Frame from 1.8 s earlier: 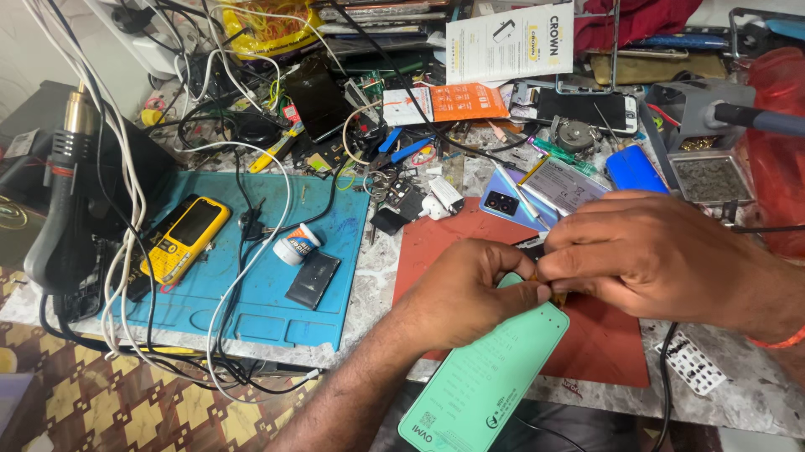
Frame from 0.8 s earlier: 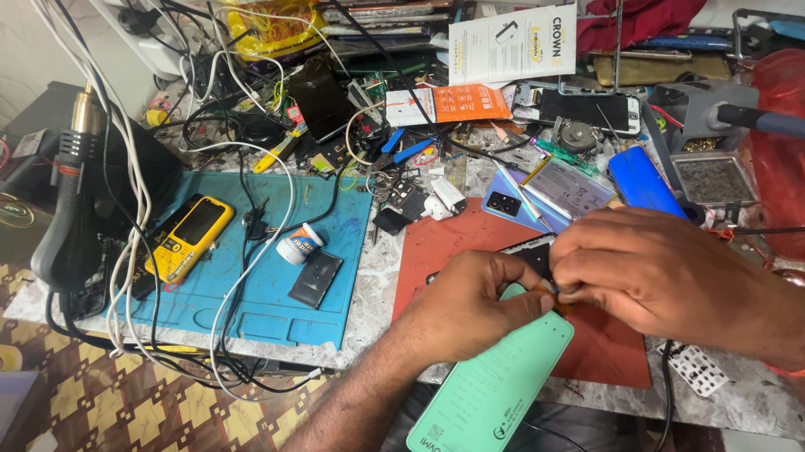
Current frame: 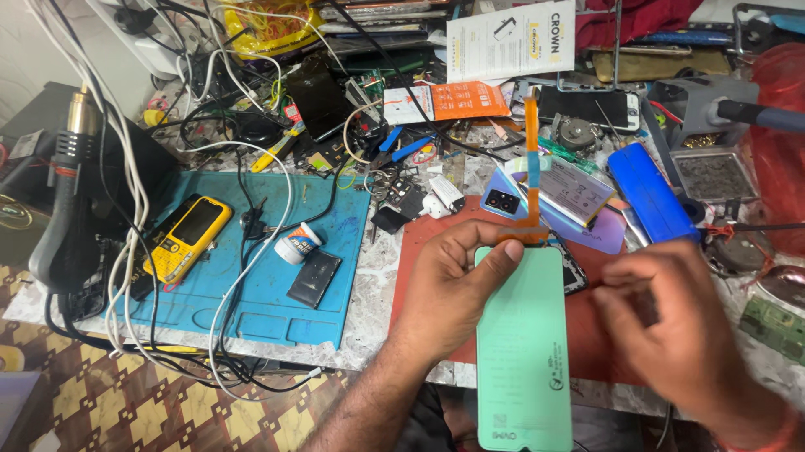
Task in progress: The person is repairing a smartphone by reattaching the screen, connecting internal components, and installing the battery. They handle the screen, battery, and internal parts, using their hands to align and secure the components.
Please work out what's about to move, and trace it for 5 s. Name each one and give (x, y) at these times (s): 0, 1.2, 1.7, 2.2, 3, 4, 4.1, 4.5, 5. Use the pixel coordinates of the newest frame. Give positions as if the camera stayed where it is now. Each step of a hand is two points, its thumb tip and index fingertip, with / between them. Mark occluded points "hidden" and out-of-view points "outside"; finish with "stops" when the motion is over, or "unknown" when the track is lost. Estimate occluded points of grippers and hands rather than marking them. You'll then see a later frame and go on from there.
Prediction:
phone screen with green backing film: (523, 348) (601, 363) (601, 359) (603, 369) (602, 372) (548, 249) (547, 250) (546, 244) (517, 229)
strip of blue tape: (533, 169) (490, 204) hidden hidden hidden hidden hidden hidden (532, 298)
green and white sticker: hidden (482, 207) (608, 341) (606, 362) (596, 365) (542, 269) (541, 271) hidden hidden
left hand: (516, 249)/(525, 247) (497, 247)/(529, 250) (521, 263)/(531, 272) (535, 283)/(527, 286) (539, 309)/(544, 301) (562, 316)/(558, 277) (553, 303)/(557, 276) (550, 298)/(557, 275) (529, 292)/(532, 260)
right hand: (601, 296)/(611, 267) (603, 340)/(583, 308) (604, 344)/(592, 310) (603, 346)/(595, 314) (598, 353)/(580, 320) (594, 263)/(639, 199) (582, 267)/(607, 204) (534, 287)/(535, 216) (554, 340)/(560, 286)

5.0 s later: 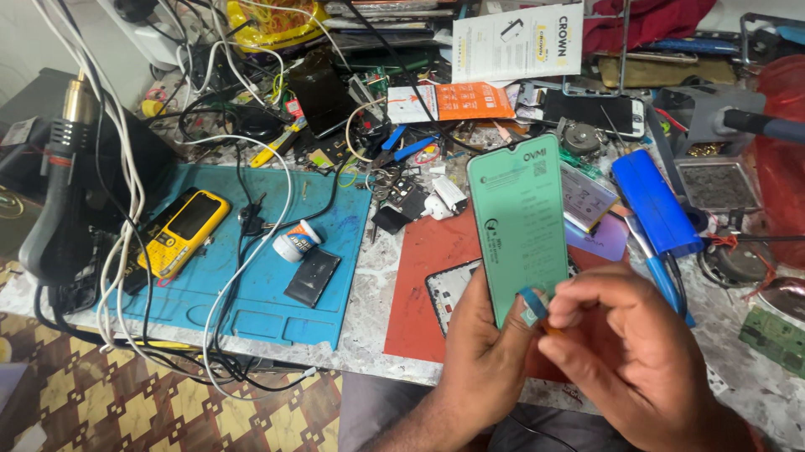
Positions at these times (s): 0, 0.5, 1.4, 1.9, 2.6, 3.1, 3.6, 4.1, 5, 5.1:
phone screen with green backing film: (519, 232) (551, 239) (518, 230) (495, 222) (514, 249) (504, 258) (506, 259) (496, 253) (564, 298) (586, 314)
green and white sticker: hidden hidden hidden hidden (512, 277) (520, 292) (528, 308) (537, 325) hidden hidden
left hand: (531, 296)/(534, 264) (524, 315)/(531, 268) (526, 297)/(520, 279) (513, 281)/(499, 248) (531, 304)/(518, 260) (501, 273)/(528, 286) (504, 270)/(534, 275) (488, 261)/(517, 262) (520, 311)/(561, 308) (523, 317)/(573, 321)
right hand: (554, 345)/(562, 292) (554, 333)/(542, 297) (559, 325)/(560, 305) (624, 443)/(614, 424) (523, 285)/(532, 268) (532, 301)/(525, 287) (529, 329)/(524, 312) (526, 358)/(524, 336) (651, 311)/(571, 257) (649, 327)/(549, 259)

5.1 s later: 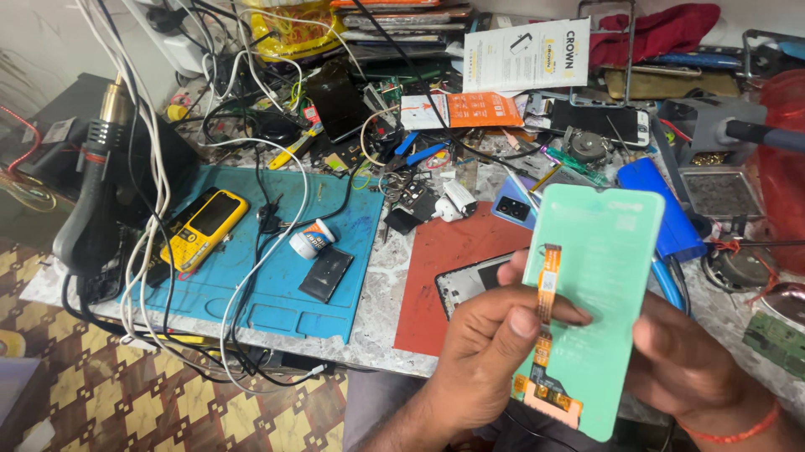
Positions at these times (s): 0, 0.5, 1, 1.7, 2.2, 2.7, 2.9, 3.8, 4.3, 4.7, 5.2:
phone screen with green backing film: (587, 308) (670, 269) (693, 188) (573, 188) (561, 186) (568, 186) stops
black and silver phone frame: hidden hidden (517, 286) (513, 291) (498, 261) (541, 213) (534, 240) (514, 260) (487, 270) (477, 281) (469, 278)
left hand: (528, 316)/(577, 323) (558, 342)/(559, 306) (484, 360)/(457, 248) (474, 347)/(452, 251) (438, 291)/(411, 237) (482, 290)/(522, 271) (508, 341)/(555, 291) (553, 377)/(518, 244) (544, 345)/(502, 241) (529, 353)/(481, 240) (532, 349)/(478, 233)
right hand: (651, 328)/(555, 263) (659, 361)/(608, 229) (729, 179)/(662, 155) (590, 180)/(591, 159) (585, 181)/(590, 150) (569, 217)/(544, 213) (557, 230)/(529, 215) (539, 292)/(529, 300) (526, 298)/(521, 309) (536, 274)/(523, 273) (534, 335)/(536, 332)

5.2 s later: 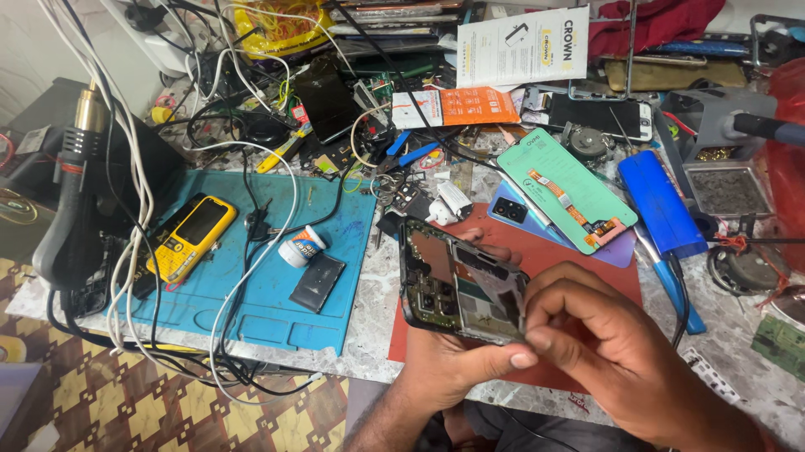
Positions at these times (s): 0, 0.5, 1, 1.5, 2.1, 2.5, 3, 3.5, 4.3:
phone screen with green backing film: (566, 191) (566, 191) (566, 191) (566, 191) (560, 188) (592, 174) (565, 207) stops
black and silver phone frame: (465, 284) (482, 289) (464, 260) (483, 255) (475, 258) (485, 257) (485, 256) (496, 262) (502, 264)
strip of blue tape: hidden hidden hidden (417, 207) (431, 205) (433, 207) (436, 206) (453, 205) (466, 206)
left hand: (531, 358)/(475, 235) (524, 366)/(493, 246) (497, 309)/(464, 234) (437, 256)/(448, 221) (423, 255)/(452, 226) (442, 254)/(454, 227) (444, 256)/(457, 238) (455, 259)/(467, 240) (468, 262)/(475, 242)
right hand: (534, 340)/(535, 336) (530, 297)/(540, 279) (526, 329)/(504, 276) (557, 274)/(525, 290) (569, 193)/(598, 158) (603, 163)/(596, 162) (575, 196)/(577, 176) (562, 176)/(562, 156) (479, 195)/(486, 186)

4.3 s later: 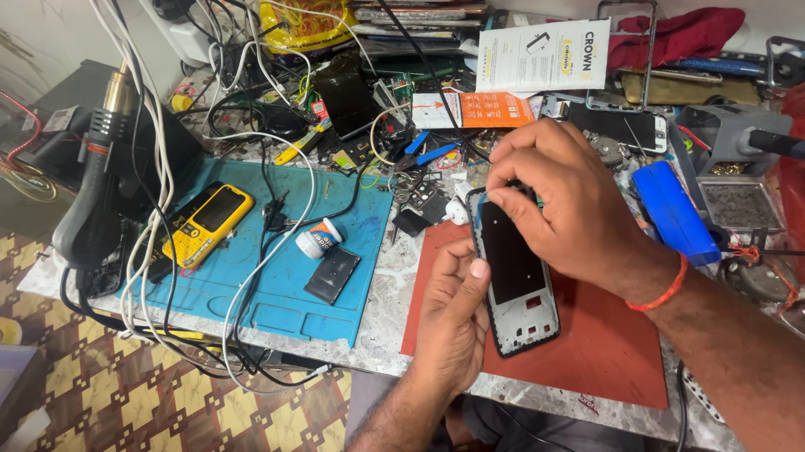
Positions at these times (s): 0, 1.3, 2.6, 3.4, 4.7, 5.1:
phone screen with green backing film: (538, 201) (573, 213) (624, 191) (613, 198) (649, 204) (577, 255)
black and silver phone frame: (513, 267) (498, 258) (485, 253) (482, 255) (490, 250) (490, 249)
left hand: (479, 263)/(487, 244) (457, 259)/(468, 241) (440, 256)/(445, 226) (437, 258)/(445, 224) (450, 260)/(457, 229) (456, 259)/(458, 236)
right hand: (495, 197)/(503, 188) (560, 235)/(601, 184) (620, 233)/(607, 165) (613, 240)/(607, 177) (657, 236)/(613, 183) (583, 317)/(581, 223)

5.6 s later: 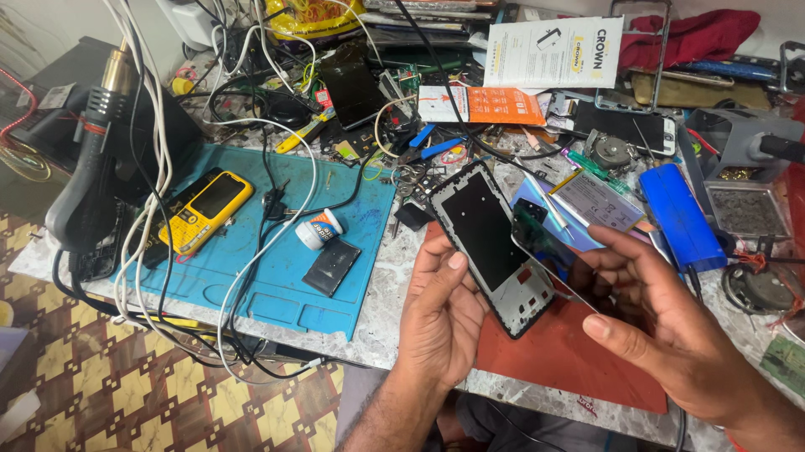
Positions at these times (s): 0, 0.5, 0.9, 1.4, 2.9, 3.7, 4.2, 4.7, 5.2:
phone screen with green backing film: (581, 266) (578, 288) (574, 278) (587, 251) (584, 279) (615, 240) (591, 266) (587, 274) (623, 225)
left hand: (459, 259)/(462, 238) (457, 252)/(454, 237) (461, 253)/(457, 234) (463, 258)/(464, 237) (471, 259)/(464, 238) (478, 264)/(466, 241) (474, 260)/(464, 237) (479, 262)/(467, 237) (497, 278)/(475, 242)
right hand: (595, 320)/(597, 239) (591, 332)/(600, 244) (591, 322)/(594, 239) (605, 307)/(618, 219) (606, 325)/(612, 225) (632, 298)/(654, 206) (615, 320)/(630, 225) (609, 323)/(621, 227) (639, 289)/(651, 202)

